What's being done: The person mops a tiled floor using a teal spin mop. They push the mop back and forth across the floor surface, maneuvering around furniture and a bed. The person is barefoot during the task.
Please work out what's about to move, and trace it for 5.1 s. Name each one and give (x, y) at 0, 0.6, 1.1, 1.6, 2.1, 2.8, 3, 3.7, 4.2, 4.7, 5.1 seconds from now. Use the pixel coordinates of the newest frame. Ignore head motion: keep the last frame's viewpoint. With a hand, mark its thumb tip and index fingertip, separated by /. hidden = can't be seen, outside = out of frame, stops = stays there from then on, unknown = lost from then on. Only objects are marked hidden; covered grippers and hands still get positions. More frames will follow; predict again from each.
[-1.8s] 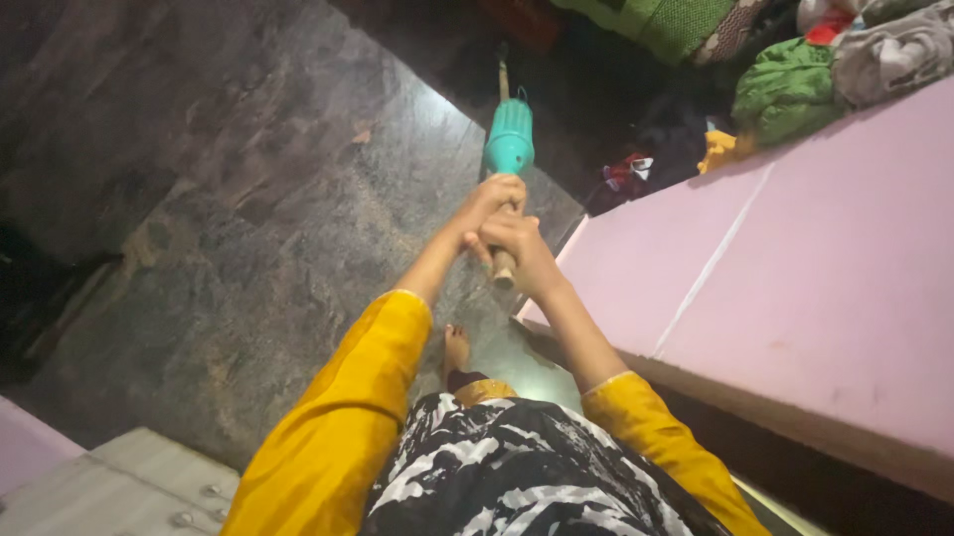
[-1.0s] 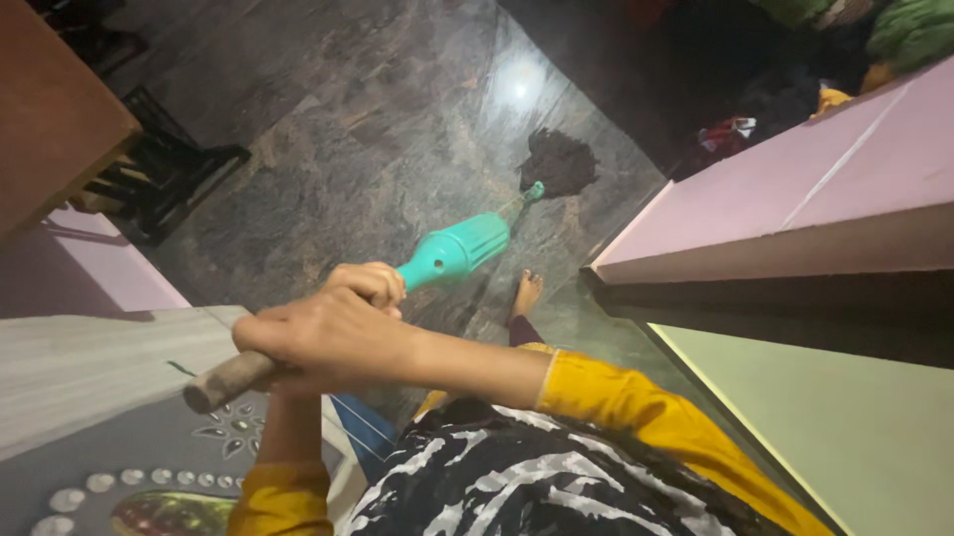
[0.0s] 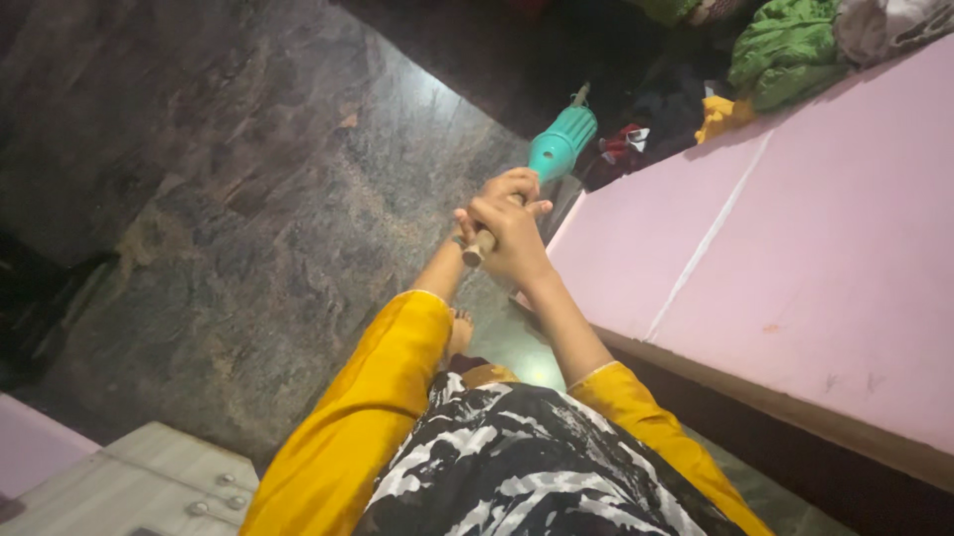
teal spin mop: (559, 146) (394, 391) outside (439, 383) (505, 342) outside outside (352, 310) outside outside (447, 512)
left hand: (547, 211)/(530, 194) (372, 448)/(333, 441) outside (399, 437)/(388, 423) (491, 389)/(481, 376) outside outside (437, 328)/(429, 326) (525, 521)/(507, 515) outside (598, 490)/(585, 473)
right hand: (457, 221)/(476, 226) outside/(240, 527) outside outside/(284, 525) (396, 456)/(411, 445) outside outside (415, 413)/(430, 405) outside outside outside

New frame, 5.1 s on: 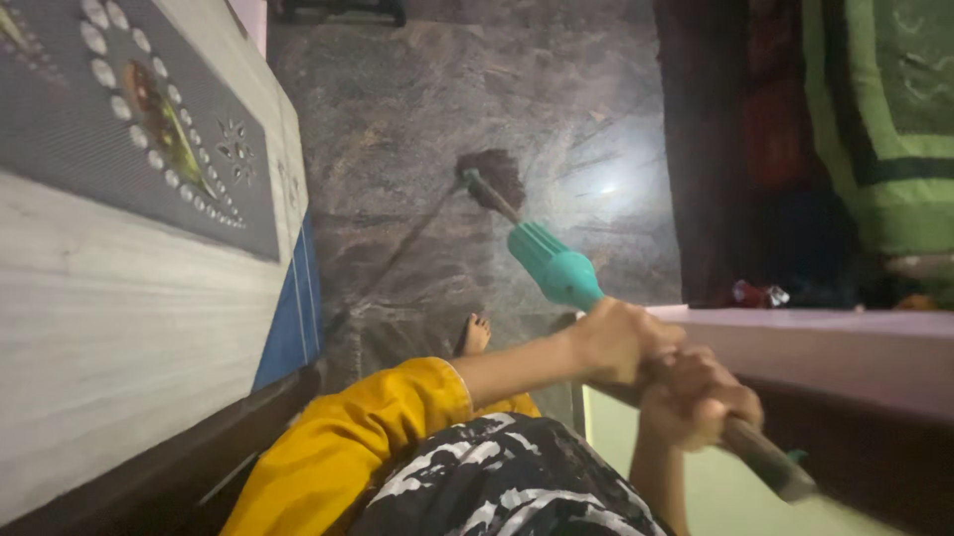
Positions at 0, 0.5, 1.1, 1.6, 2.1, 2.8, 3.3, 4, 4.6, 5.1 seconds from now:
teal spin mop: (558, 270) (522, 92) (501, 262) (472, 381) (457, 193) (417, 157) (521, 384) (458, 254) (417, 231) (461, 503)
left hand: (654, 369)/(662, 346) (562, 152)/(558, 151) (566, 315)/(566, 326) (608, 460)/(620, 426) (557, 249)/(552, 248) (478, 225)/(479, 215) (668, 465)/(676, 415) (564, 308)/(568, 287) (493, 275)/(491, 267) outside
right hand: (710, 404)/(700, 405) (557, 153)/(552, 161) (559, 359)/(556, 349) outside/(655, 531) (587, 270)/(580, 276) (480, 236)/(478, 235) (737, 520)/(711, 522) (590, 313)/(574, 327) (489, 294)/(489, 296) outside

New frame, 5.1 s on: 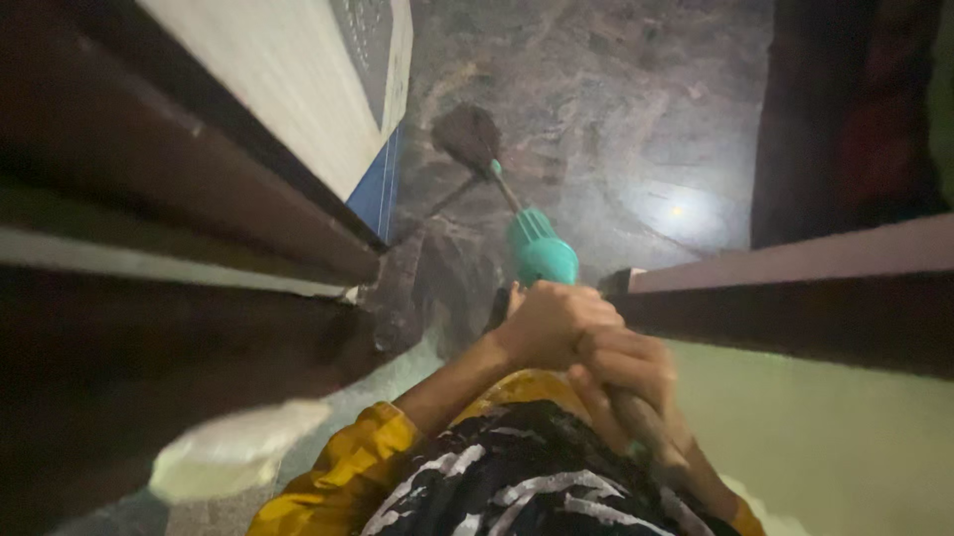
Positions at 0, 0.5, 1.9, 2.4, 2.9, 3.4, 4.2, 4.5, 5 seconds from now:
teal spin mop: (543, 253) (519, 280) (579, 220) (555, 312) (656, 200) (684, 218) (466, 365) (516, 309) (614, 245)
left hand: (616, 340)/(598, 336) (556, 358)/(542, 352) (583, 313)/(581, 303) (462, 355)/(495, 343) (625, 261)/(617, 252) (663, 293)/(654, 281) (420, 438)/(401, 424) (468, 378)/(433, 370) (546, 307)/(529, 317)
right hand: (579, 370)/(603, 392) (481, 403)/(515, 411) (531, 323)/(537, 320) (415, 389)/(442, 381) (559, 295)/(564, 277) (597, 320)/(604, 291) (285, 520)/(291, 491) (335, 465)/(346, 422) (453, 338)/(487, 303)

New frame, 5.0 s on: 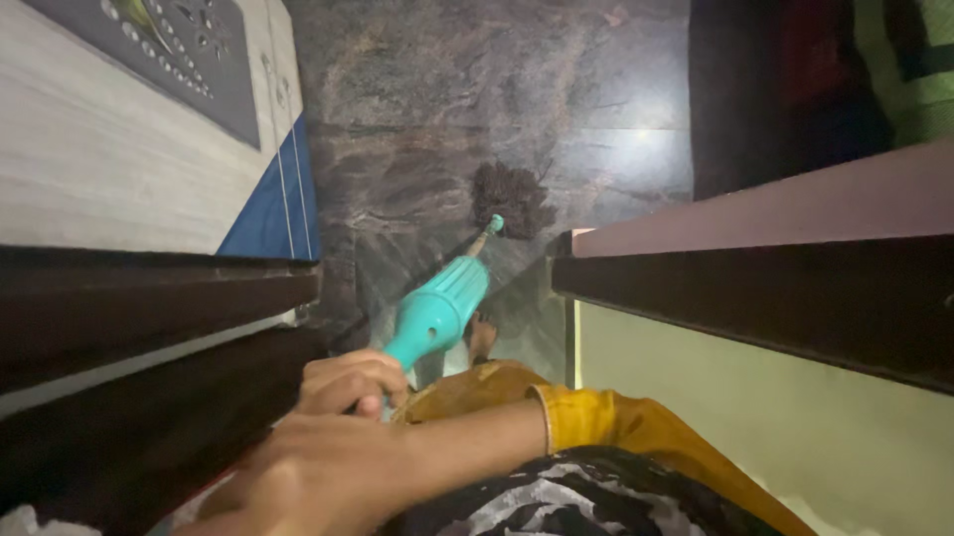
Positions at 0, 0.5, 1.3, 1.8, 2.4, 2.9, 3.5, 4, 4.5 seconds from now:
teal spin mop: (438, 313) (340, 231) (413, 125) (393, 14) outside outside outside outside outside
left hand: (379, 393)/(378, 393) (456, 289)/(430, 288) (501, 200)/(488, 204) (438, 107)/(435, 106) (424, 27)/(429, 14) (453, 67)/(463, 57) outside outside outside
right hand: outside/(232, 474) outside/(301, 472) (487, 228)/(490, 243) (423, 128)/(434, 125) (391, 23)/(408, 38) (416, 14)/(433, 39) outside outside outside

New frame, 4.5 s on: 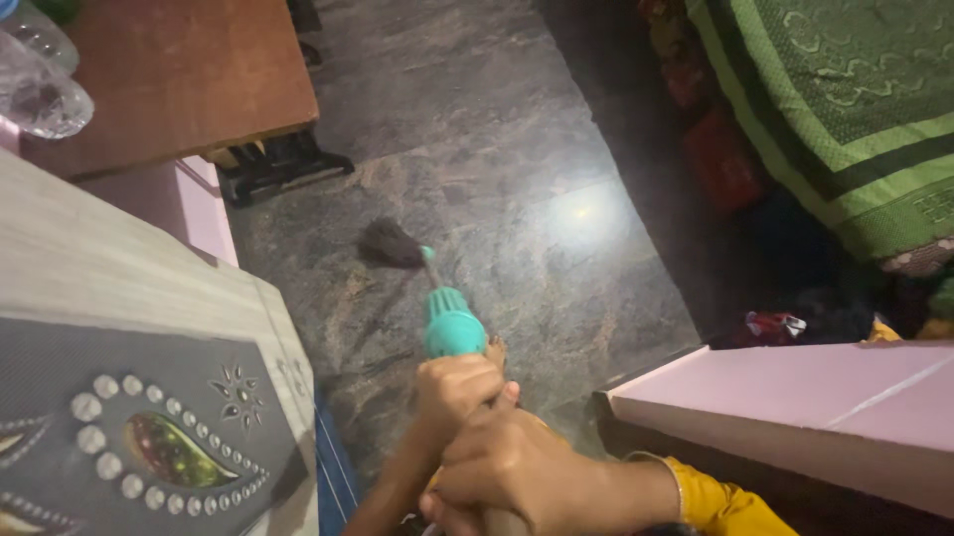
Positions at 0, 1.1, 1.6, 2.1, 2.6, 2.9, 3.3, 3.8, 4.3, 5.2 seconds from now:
teal spin mop: (453, 328) (507, 173) (488, 174) (463, 207) (450, 167) (421, 87) (413, 71) (448, 131) (405, 142) outside
left hand: (512, 385)/(480, 401) (568, 242)/(555, 243) (524, 252)/(521, 248) (572, 280)/(564, 272) (555, 224)/(546, 223) (518, 133)/(508, 137) (509, 111)/(500, 118) (575, 164)/(568, 171) (506, 197)/(495, 206) (415, 5)/(406, 14)
right hand: (442, 511)/(473, 506) (562, 245)/(572, 259) (519, 256)/(528, 256) (604, 255)/(587, 279) (571, 196)/(567, 222) (530, 87)/(528, 116) (519, 66)/(521, 92) (588, 115)/(601, 150) (475, 189)/(492, 212) (382, 7)/(397, 5)

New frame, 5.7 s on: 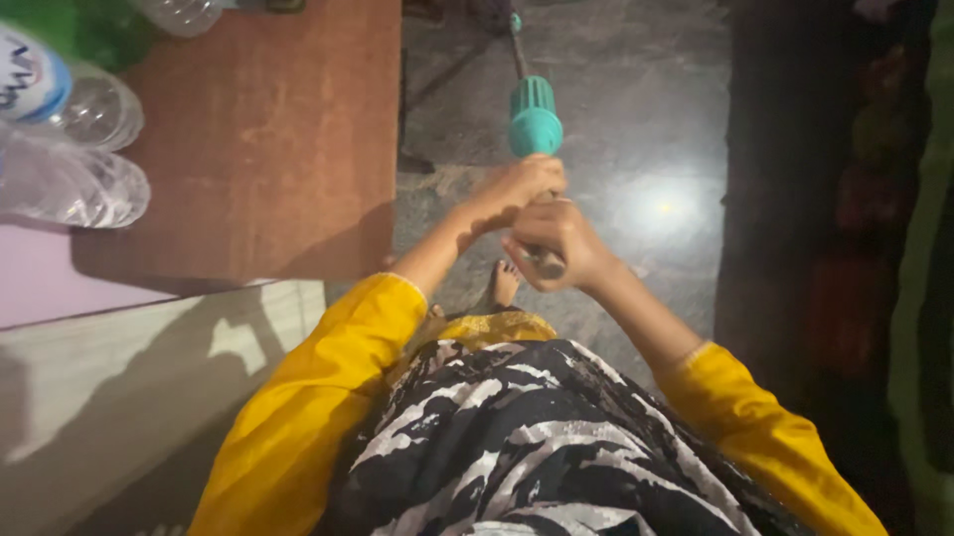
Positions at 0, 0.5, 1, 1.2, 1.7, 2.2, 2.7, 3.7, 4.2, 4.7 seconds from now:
teal spin mop: (535, 122) (504, 228) (540, 175) (571, 92) outside outside (550, 140) outside outside (635, 149)
left hand: (555, 204)/(557, 198) (556, 304)/(555, 305) (604, 270)/(597, 265) (620, 198)/(614, 194) outside (617, 62)/(614, 61) (578, 264)/(576, 250) outside (682, 81)/(685, 75) (619, 248)/(627, 230)
right hand: (512, 243)/(534, 253) (507, 364)/(529, 378) (598, 318)/(605, 320) (632, 204)/(633, 221) outside (599, 73)/(618, 78) (529, 265)/(555, 284) outside (694, 55)/(701, 74) (588, 258)/(633, 280)

